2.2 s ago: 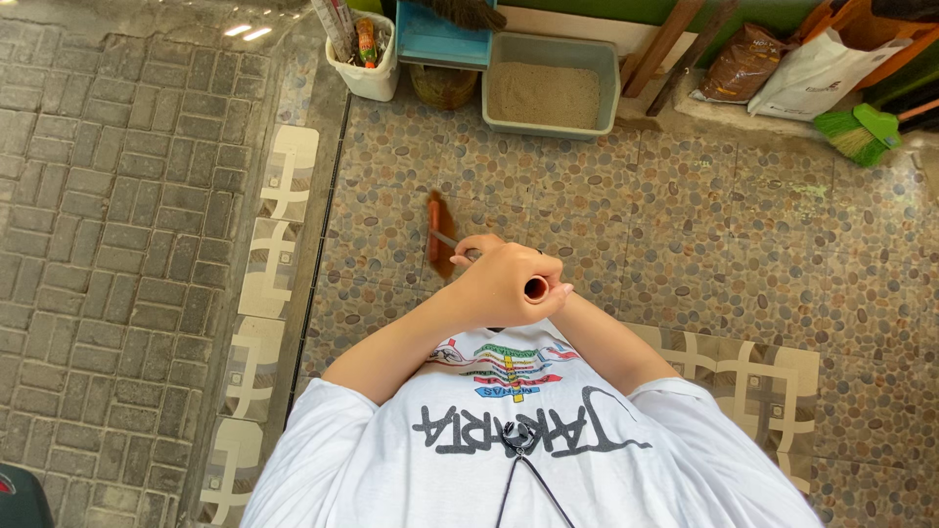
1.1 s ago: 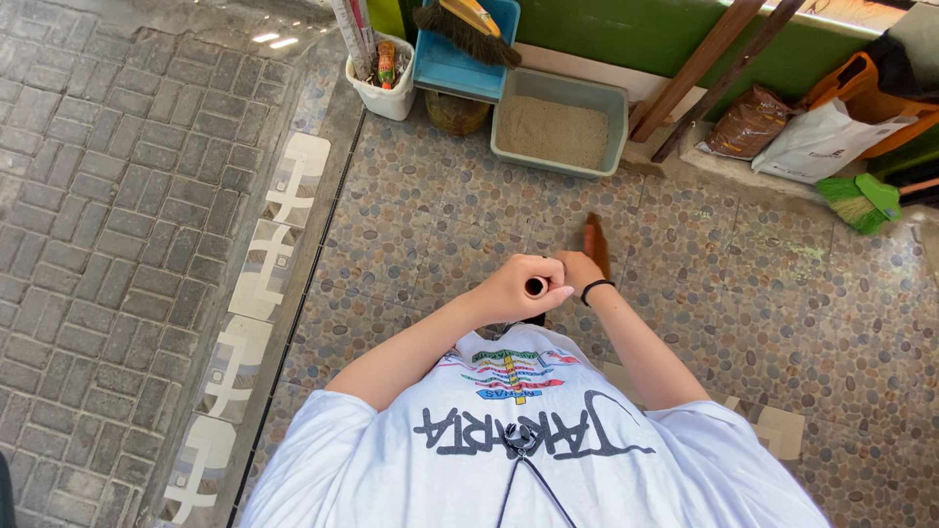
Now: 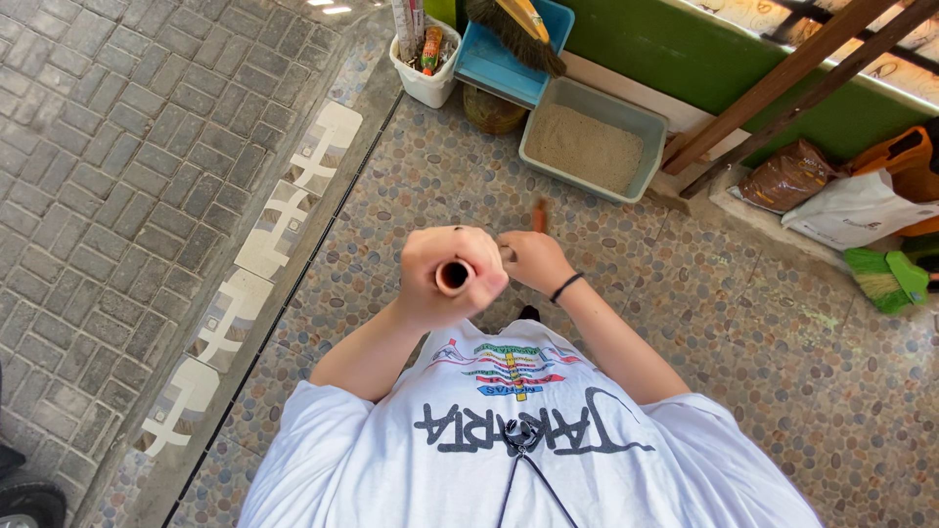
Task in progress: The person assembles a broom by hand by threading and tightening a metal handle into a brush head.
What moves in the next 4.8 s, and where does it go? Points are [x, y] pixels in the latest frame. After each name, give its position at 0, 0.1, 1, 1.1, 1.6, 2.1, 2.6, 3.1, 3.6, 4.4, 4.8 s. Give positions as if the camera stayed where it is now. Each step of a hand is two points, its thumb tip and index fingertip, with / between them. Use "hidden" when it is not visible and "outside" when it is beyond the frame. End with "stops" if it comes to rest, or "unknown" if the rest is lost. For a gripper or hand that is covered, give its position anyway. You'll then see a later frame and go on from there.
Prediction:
orange broom with metal handle: [508, 254] [532, 256] [583, 211] [571, 210] [551, 197] [602, 222] [583, 204] [587, 192] [612, 205] [581, 213] [590, 201]
left hand: [499, 270]/[484, 281] [503, 243]/[497, 253] [625, 221]/[605, 229] [629, 230]/[604, 237] [661, 235]/[636, 242] [609, 180]/[597, 201] [678, 218]/[651, 227] [721, 219]/[694, 226] [601, 147]/[593, 160] [705, 228]/[677, 236] [732, 219]/[698, 235]
right hand: [499, 262]/[500, 253] [524, 266]/[533, 259] [546, 225]/[552, 226] [537, 226]/[543, 224] [517, 211]/[526, 205] [575, 239]/[588, 238] [553, 229]/[558, 226] [547, 210]/[553, 204] [584, 223]/[593, 220] [548, 229]/[550, 226] [547, 218]/[554, 211]

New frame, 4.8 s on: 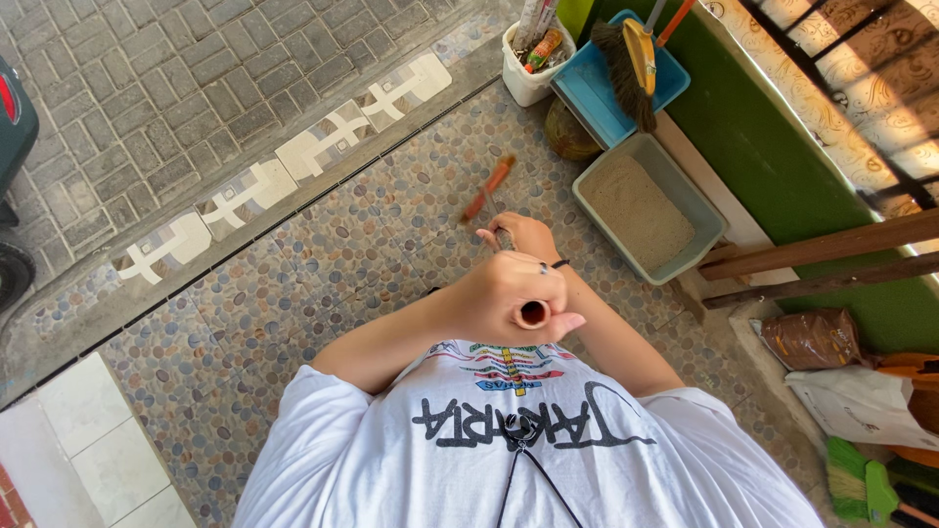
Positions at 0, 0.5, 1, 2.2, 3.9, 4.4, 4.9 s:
orange broom with metal handle: [503, 238] [542, 264] [533, 245] [538, 253] [492, 209] [484, 186] [421, 241]
left hand: [574, 322]/[536, 317] [520, 192]/[504, 212] [572, 280]/[540, 283] [545, 200]/[527, 216] [552, 258]/[521, 258] [444, 172]/[450, 134] [430, 268]/[422, 277]
right hand: [481, 237]/[494, 235] [531, 273]/[551, 280] [504, 252]/[511, 250] [529, 266]/[544, 266] [480, 215]/[487, 209] [460, 191]/[455, 186] [422, 196]/[424, 198]

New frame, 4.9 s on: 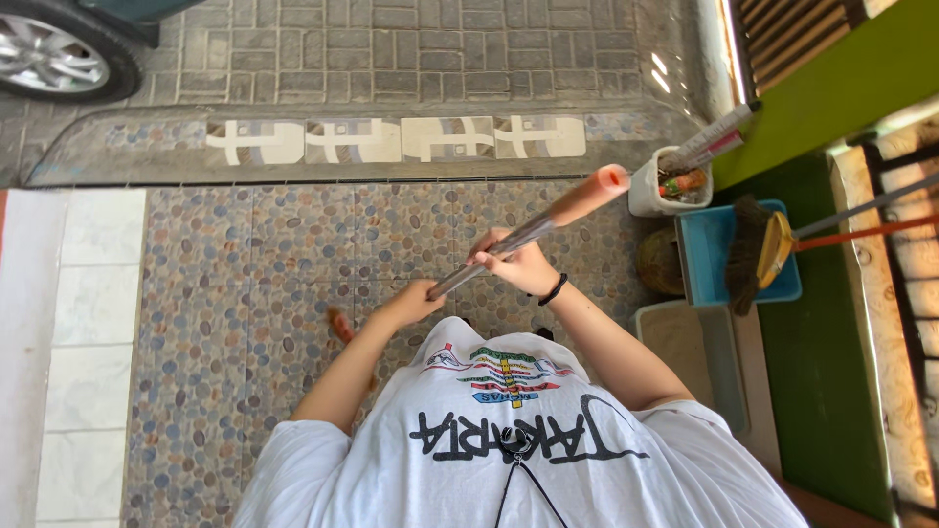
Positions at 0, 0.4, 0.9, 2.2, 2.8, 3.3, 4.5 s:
orange broom with metal handle: [452, 282] [403, 311] [439, 278] [432, 284] [501, 228] [453, 281] [500, 270]
left hand: [445, 301]/[434, 303] [407, 322]/[394, 328] [438, 272]/[432, 278] [428, 288]/[423, 284] [492, 229]/[488, 219] [444, 287]/[440, 272] [501, 266]/[496, 249]
right hand: [477, 259]/[477, 261] [457, 244]/[461, 247] [467, 272]/[479, 271] [485, 248]/[492, 252] [573, 242]/[584, 233] [542, 219]/[551, 225] [616, 217]/[621, 218]

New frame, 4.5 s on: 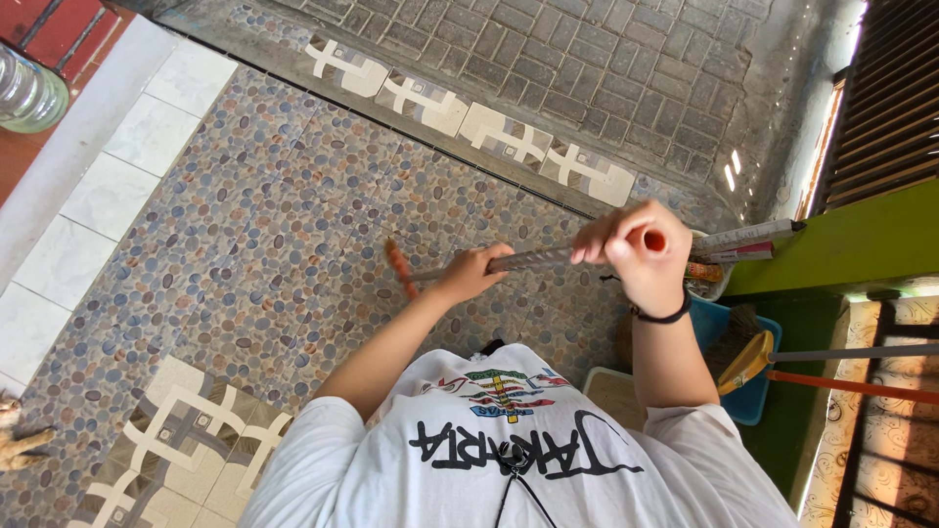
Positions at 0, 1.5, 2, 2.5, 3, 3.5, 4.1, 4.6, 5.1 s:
orange broom with metal handle: [499, 264] [517, 255] [529, 283] [550, 266] [485, 247] [456, 255] [485, 230] [402, 223] [408, 231]
left hand: [505, 274]/[508, 257] [514, 269]/[518, 245] [533, 300]/[539, 289] [558, 273]/[560, 261] [475, 259]/[478, 242] [451, 266]/[455, 260] [500, 249]/[504, 241] [407, 239]/[409, 228] [418, 249]/[417, 243]
right hand: [609, 237]/[615, 244] [627, 210]/[632, 232] [557, 272]/[574, 285] [521, 316]/[547, 315] [599, 235]/[590, 242] [508, 243]/[512, 253] [464, 231]/[490, 248] [478, 201]/[472, 198] [454, 217]/[458, 228]

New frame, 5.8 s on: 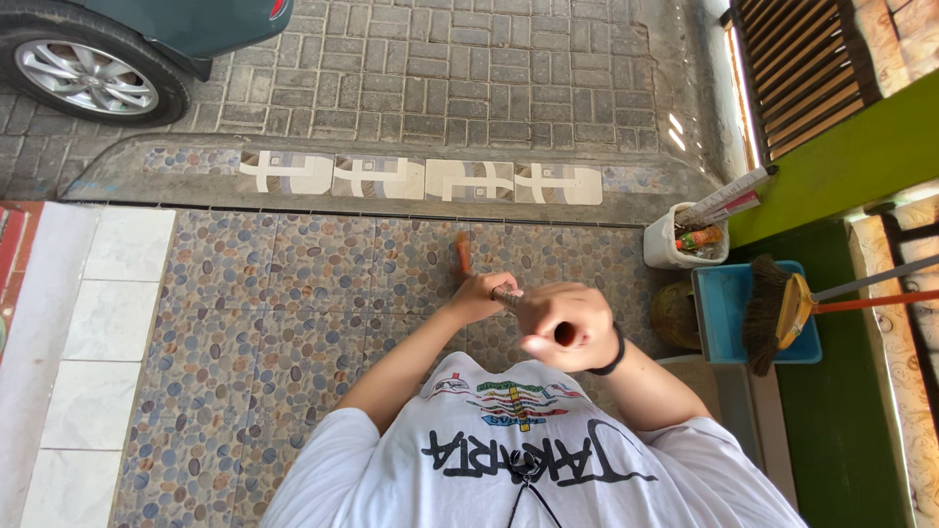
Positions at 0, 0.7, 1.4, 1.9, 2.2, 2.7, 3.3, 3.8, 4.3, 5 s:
orange broom with metal handle: [499, 295] [393, 302] [495, 280] [524, 275] [463, 294] [493, 296] [539, 259] [494, 296] [536, 296] [570, 261]
left hand: [515, 298]/[511, 290] [398, 310]/[386, 304] [504, 287]/[509, 280] [525, 279]/[515, 271] [458, 307]/[447, 305] [486, 307]/[484, 305] [544, 263]/[536, 257] [492, 309]/[477, 309] [528, 310]/[534, 303] [562, 276]/[563, 263]
right hand: [521, 339]/[549, 341] [452, 286]/[448, 288] [493, 312]/[519, 318] [615, 287]/[622, 296] [550, 246]/[542, 256] [535, 289]/[547, 300] [563, 317]/[586, 311] [600, 235]/[594, 250] [581, 289]/[598, 301] [683, 250]/[685, 260]

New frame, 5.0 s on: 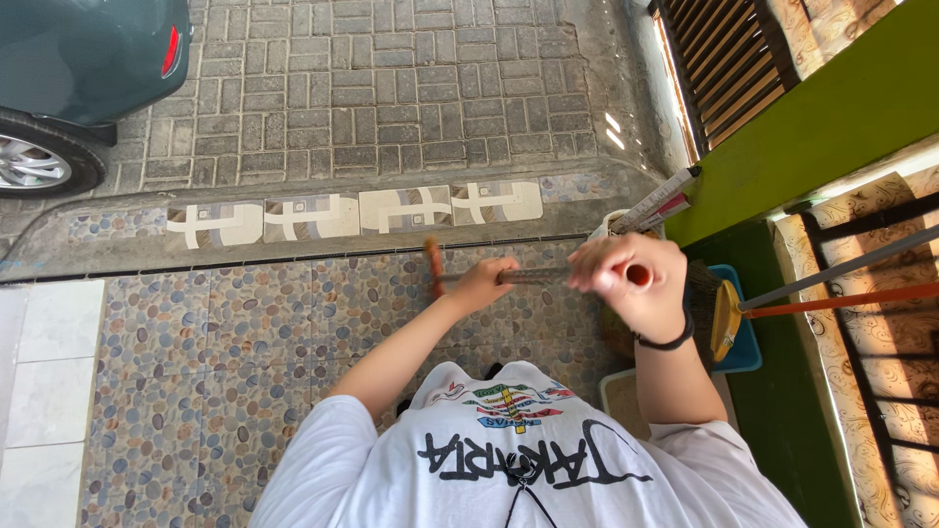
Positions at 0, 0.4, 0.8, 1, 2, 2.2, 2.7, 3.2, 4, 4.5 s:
orange broom with metal handle: [509, 276] [468, 299] [505, 302] [516, 297] [471, 298] [472, 307] [492, 278] [431, 300] [415, 301] [422, 284]
left hand: [513, 285]/[513, 271] [467, 310]/[468, 296] [510, 314]/[519, 291] [535, 314]/[548, 282] [469, 309]/[469, 295] [470, 317]/[473, 302] [508, 279]/[507, 269] [441, 306]/[434, 295] [430, 305]/[427, 302] [446, 283]/[440, 279]
right hand: [592, 271]/[598, 278] [555, 224]/[558, 244] [527, 282]/[546, 294] [513, 326]/[534, 328] [570, 239]/[566, 252] [534, 272]/[538, 283] [477, 346]/[503, 334] [515, 254]/[515, 267] [419, 310]/[443, 313] [428, 339]/[455, 331]

